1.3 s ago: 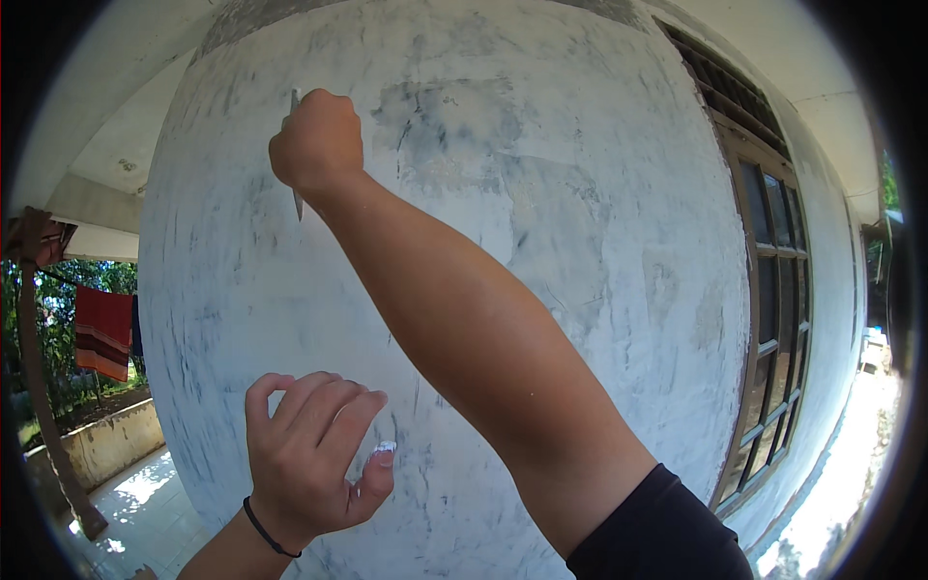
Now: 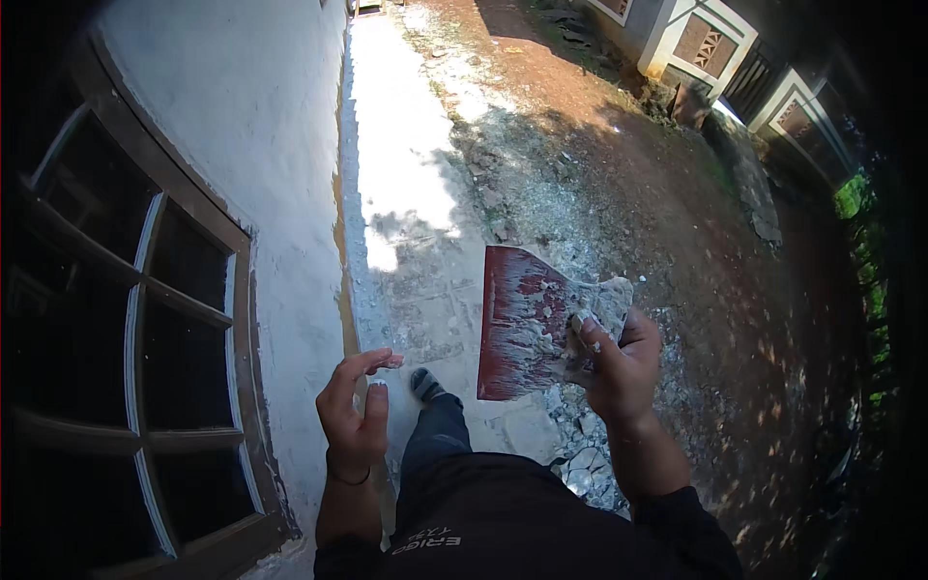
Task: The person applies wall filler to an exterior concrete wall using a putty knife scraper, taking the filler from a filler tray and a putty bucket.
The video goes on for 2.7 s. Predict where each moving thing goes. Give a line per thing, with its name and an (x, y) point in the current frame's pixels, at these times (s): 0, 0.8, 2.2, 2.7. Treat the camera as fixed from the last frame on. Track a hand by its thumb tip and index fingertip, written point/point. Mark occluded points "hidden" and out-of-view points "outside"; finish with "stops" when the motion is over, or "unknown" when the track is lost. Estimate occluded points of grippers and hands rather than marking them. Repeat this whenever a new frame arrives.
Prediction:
red putty scraper: (539, 322) (400, 37) outside outside
left hand: (377, 383)/(381, 351) (347, 71)/(353, 62) outside/(344, 1) outside
right hand: (584, 318)/(577, 305) (414, 30)/(412, 30) outside outside

